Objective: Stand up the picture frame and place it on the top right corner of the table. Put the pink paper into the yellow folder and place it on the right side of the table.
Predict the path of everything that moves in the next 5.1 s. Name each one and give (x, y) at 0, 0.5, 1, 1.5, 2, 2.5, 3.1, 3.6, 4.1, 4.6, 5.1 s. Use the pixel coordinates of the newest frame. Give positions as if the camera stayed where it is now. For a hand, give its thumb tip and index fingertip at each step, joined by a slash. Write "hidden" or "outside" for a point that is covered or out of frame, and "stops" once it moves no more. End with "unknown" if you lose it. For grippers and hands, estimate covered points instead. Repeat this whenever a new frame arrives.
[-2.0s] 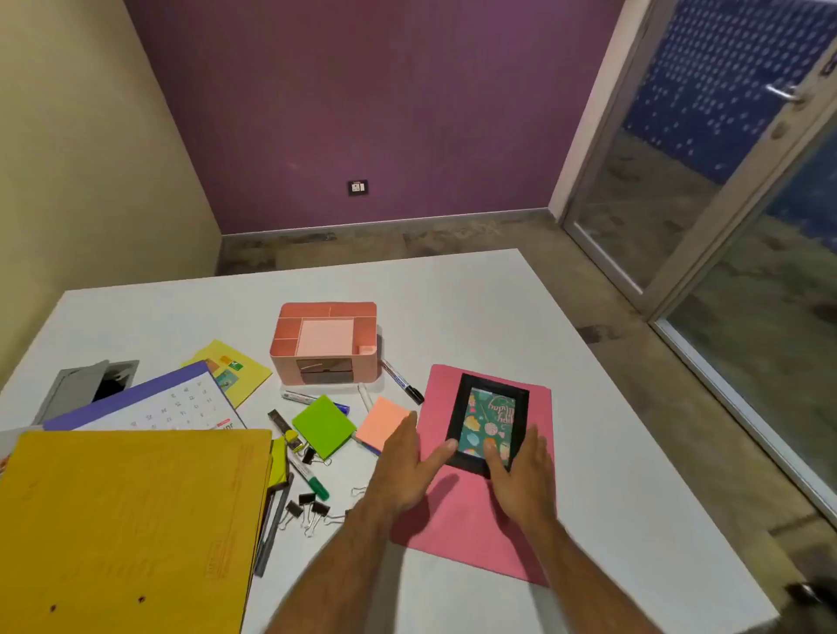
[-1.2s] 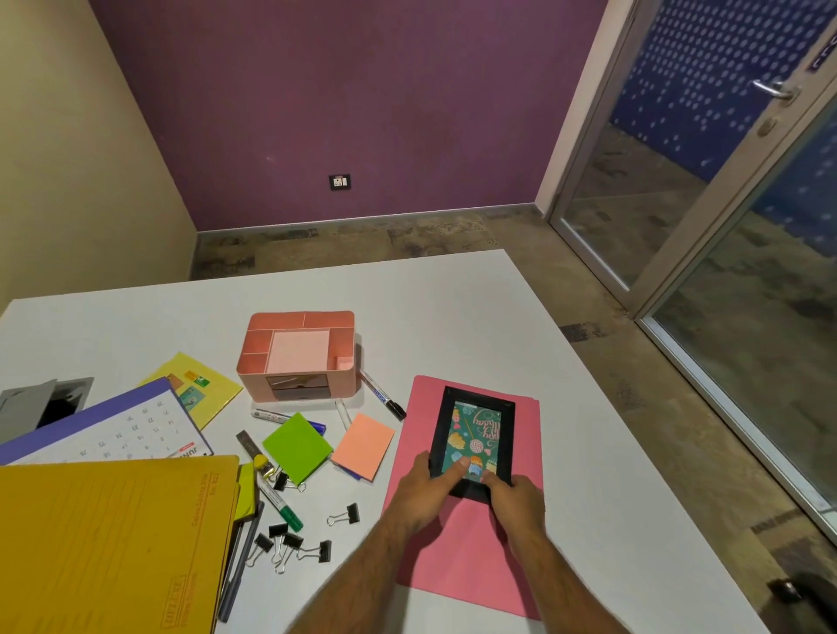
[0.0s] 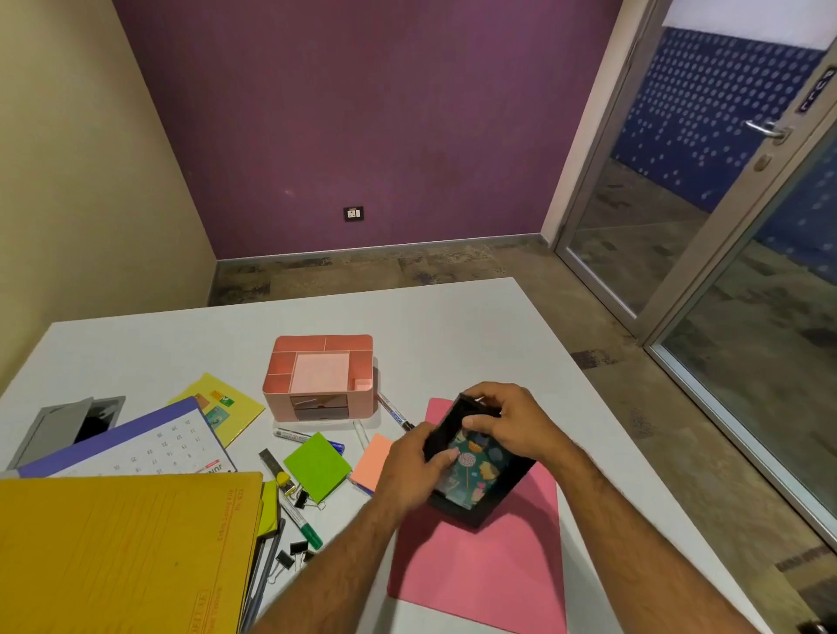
black picture frame: (473, 464) (453, 454) (451, 446) (490, 391) (515, 311) (509, 289) stops
left hand: (455, 451)/(447, 435) (434, 445)/(431, 435) (432, 437)/(428, 429) (444, 379)/(439, 382) (465, 362)/(442, 342) (465, 385)/(441, 365) (463, 384)/(438, 362) (464, 384)/(440, 364) (454, 363)/(434, 355) (447, 453)/(434, 433) (444, 513)/(426, 495)
right hand: (465, 422)/(460, 403) (483, 417)/(483, 428) (464, 444)/(464, 436) (503, 390)/(504, 382) (525, 315)/(528, 309) (518, 289)/(519, 286) (522, 284)/(523, 280) (525, 284)/(536, 288) (538, 331)/(550, 337) (547, 430)/(567, 436) (539, 495)/(562, 513)

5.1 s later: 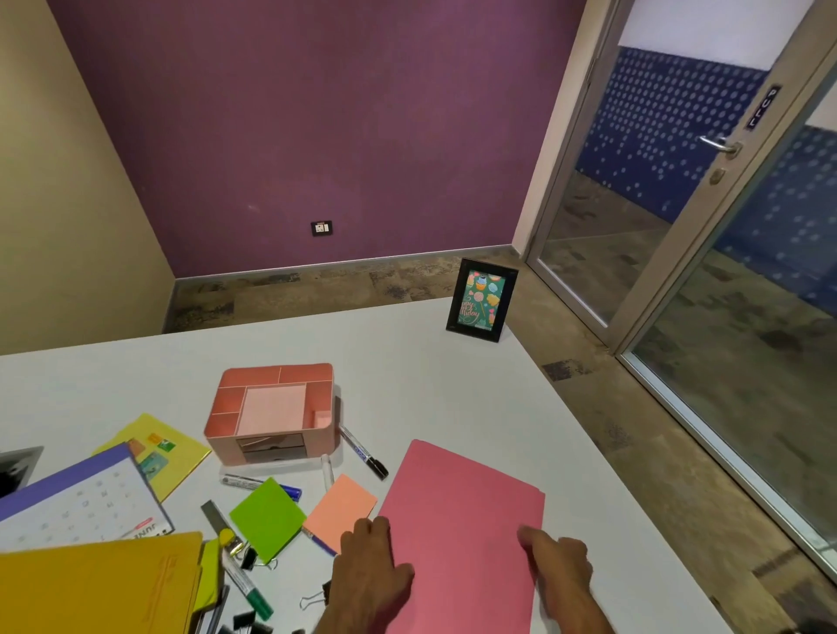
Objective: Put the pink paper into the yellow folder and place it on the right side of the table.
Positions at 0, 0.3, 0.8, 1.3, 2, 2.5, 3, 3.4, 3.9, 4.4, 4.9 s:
pink paper file: (464, 549) (466, 550) (495, 504) (476, 440) (393, 427) (384, 444) (375, 450) (377, 448) (375, 450) (356, 435) (307, 448)
yellow folder: (94, 588) (94, 588) (94, 588) (94, 588) (94, 588) (94, 588) (94, 588) (95, 632) (108, 624) (56, 559) (138, 519)
left hand: (410, 568)/(390, 546) (425, 588)/(389, 536) (469, 556)/(450, 521) (405, 526)/(413, 497) (246, 526)/(254, 507) (124, 571)/(110, 568) outside outside outside outside outside
right hand: (514, 536)/(540, 551) (510, 554)/(516, 563) (534, 460)/(551, 460) (483, 402)/(505, 410) (416, 477)/(415, 453) (402, 492)/(399, 468) (388, 495)/(387, 471) (388, 493)/(388, 469) (379, 491)/(378, 469) (346, 484)/(351, 458) (283, 497)/(301, 455)

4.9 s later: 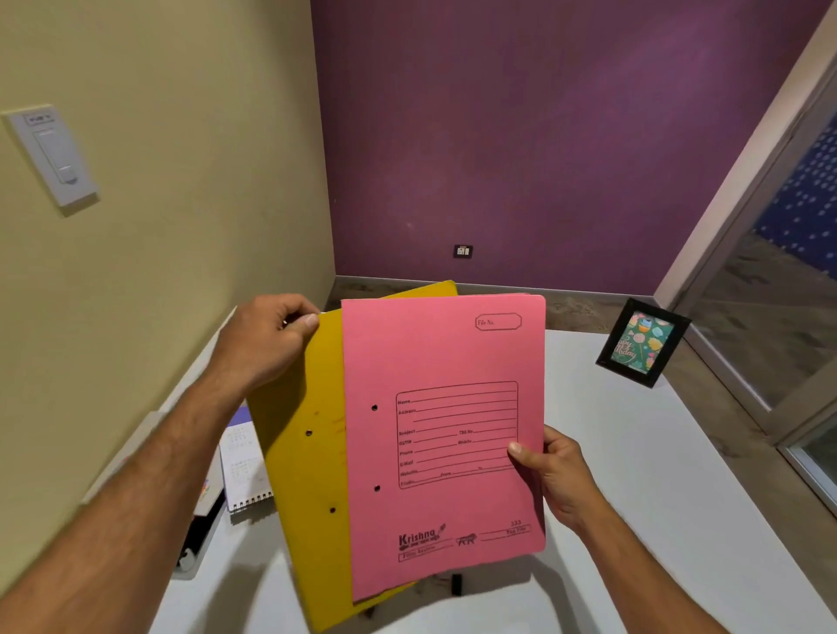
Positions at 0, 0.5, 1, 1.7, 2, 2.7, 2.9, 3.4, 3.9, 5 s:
pink paper file: (447, 438) (451, 440) (487, 430) (585, 453) (639, 491) (655, 520) (660, 497) (629, 420) (580, 384) (558, 383)
yellow folder: (320, 451) (336, 425) (379, 421) (605, 360) (667, 424) (688, 450) (690, 426) (625, 414) (579, 379) (557, 381)
left hand: (314, 314)/(320, 323) (357, 294)/(372, 293) (376, 360)/(358, 361) (502, 432)/(505, 393) (549, 467)/(552, 421) (552, 527)/(554, 490) (551, 509)/(554, 482) (559, 421)/(559, 405) (532, 382)/(531, 373) (533, 390)/(509, 363)
right hand: (504, 447)/(505, 425) (514, 461)/(505, 439) (551, 465)/(538, 437) (635, 485)/(646, 462) (679, 536)/(690, 513) (687, 567)/(699, 540) (690, 531)/(707, 523) (682, 450)/(685, 423) (620, 394)/(626, 376) (594, 391)/(608, 392)

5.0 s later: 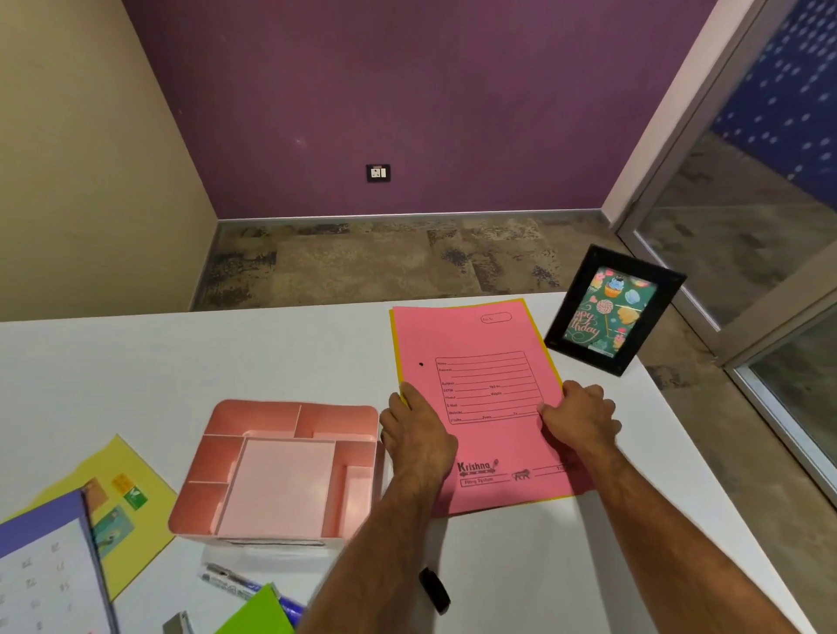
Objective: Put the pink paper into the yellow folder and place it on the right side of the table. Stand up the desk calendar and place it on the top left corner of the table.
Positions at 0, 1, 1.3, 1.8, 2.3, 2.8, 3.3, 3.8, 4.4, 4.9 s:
spiral desk calendar: (46, 575) (46, 575) (46, 575) (46, 575) (46, 575) (23, 628) (37, 624) (20, 586) (85, 543) (48, 567)
left hand: (446, 427)/(406, 382) (189, 479)/(157, 444) (180, 529)/(185, 516) (123, 533)/(110, 507) outside outside outside outside outside outside
right hand: (541, 403)/(561, 399) (411, 471)/(424, 460) (366, 506)/(379, 487) (368, 502)/(383, 490) outside/(90, 630) outside outside outside/(4, 620) (126, 534)/(120, 528) (91, 559)/(95, 513)

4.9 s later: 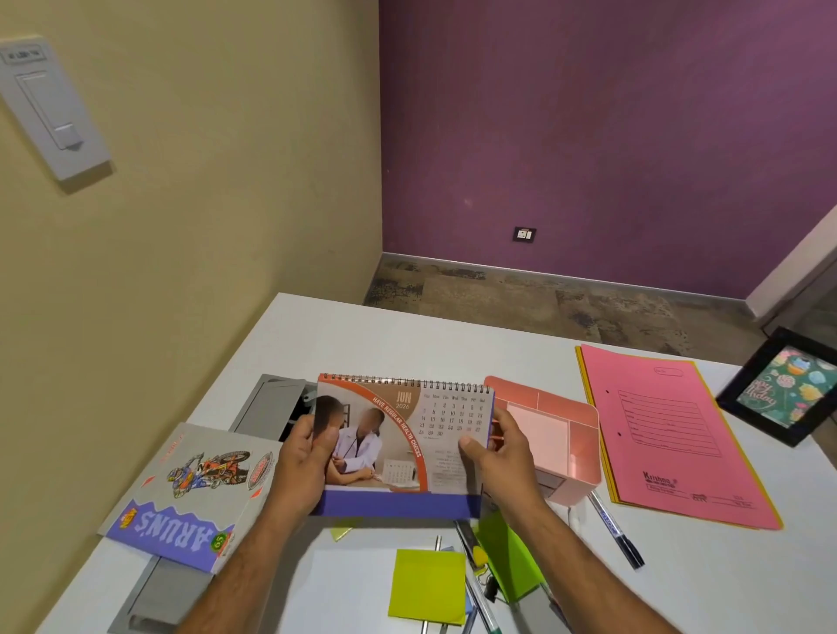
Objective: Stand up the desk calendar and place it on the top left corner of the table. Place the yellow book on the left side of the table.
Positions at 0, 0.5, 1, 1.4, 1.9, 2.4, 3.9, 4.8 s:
spiral desk calendar: (399, 444) (378, 438) (378, 441) (381, 451) (371, 422) (318, 311) (304, 308) (304, 308)
yellow book: (340, 528) (340, 528) (340, 528) (340, 528) (340, 528) (340, 528) (340, 528) (359, 392)
left hand: (336, 421)/(341, 420) (315, 444)/(317, 430) (324, 450)/(296, 428) (329, 467)/(306, 454) (318, 443)/(304, 426) (273, 327)/(254, 312) (285, 348)/(251, 337) (374, 432)/(349, 415)
right hand: (469, 435)/(475, 410) (448, 431)/(449, 412) (448, 435)/(465, 424) (448, 450)/(454, 439) (440, 429)/(442, 406) (377, 314)/(381, 294) (384, 342)/(390, 326) (390, 484)/(414, 497)

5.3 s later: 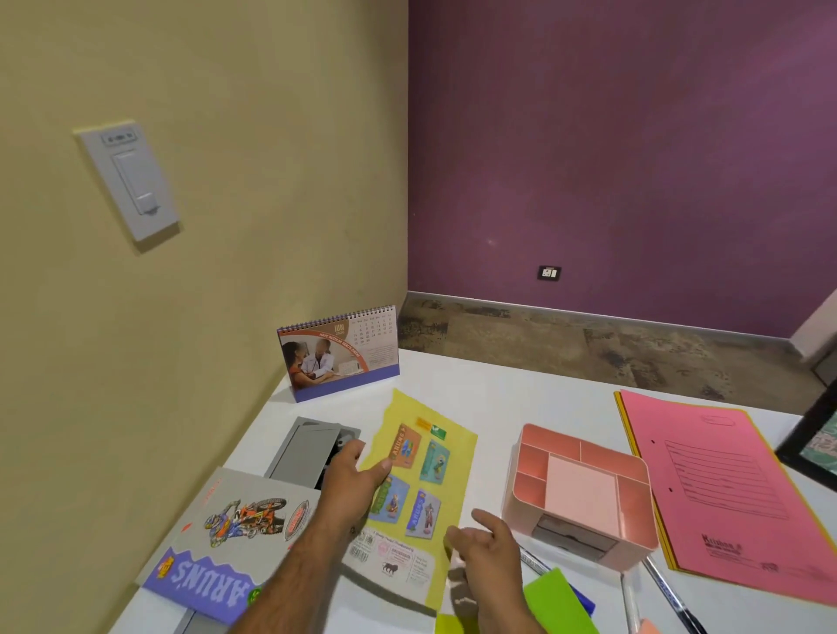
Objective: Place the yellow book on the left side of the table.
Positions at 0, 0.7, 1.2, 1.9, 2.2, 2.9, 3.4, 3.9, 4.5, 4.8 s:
yellow book: (412, 497) (447, 508) (449, 519) (449, 540) (449, 543) (447, 543) (432, 528) (426, 516) (421, 527) (421, 528)
grey and purple motorcycle book: (235, 539) (235, 539) (235, 539) (235, 539) (238, 542) (243, 525) (348, 498) (351, 515) (420, 477) (419, 481)
left hand: (394, 458)/(376, 449) (464, 489)/(432, 472) (410, 513)/(421, 489) (290, 517)/(275, 530) (255, 559)/(158, 611) (234, 558)/(201, 554) (335, 524)/(330, 502) (374, 521)/(368, 514) (371, 538)/(369, 503) (372, 554)/(359, 514)
right hand: (445, 538)/(465, 526) (459, 530)/(448, 514) (468, 525)/(500, 490) (489, 561)/(487, 537) (486, 565)/(484, 538) (483, 561)/(480, 536) (469, 551)/(468, 523) (461, 547)/(463, 521) (458, 562)/(452, 525) (457, 577)/(447, 551)

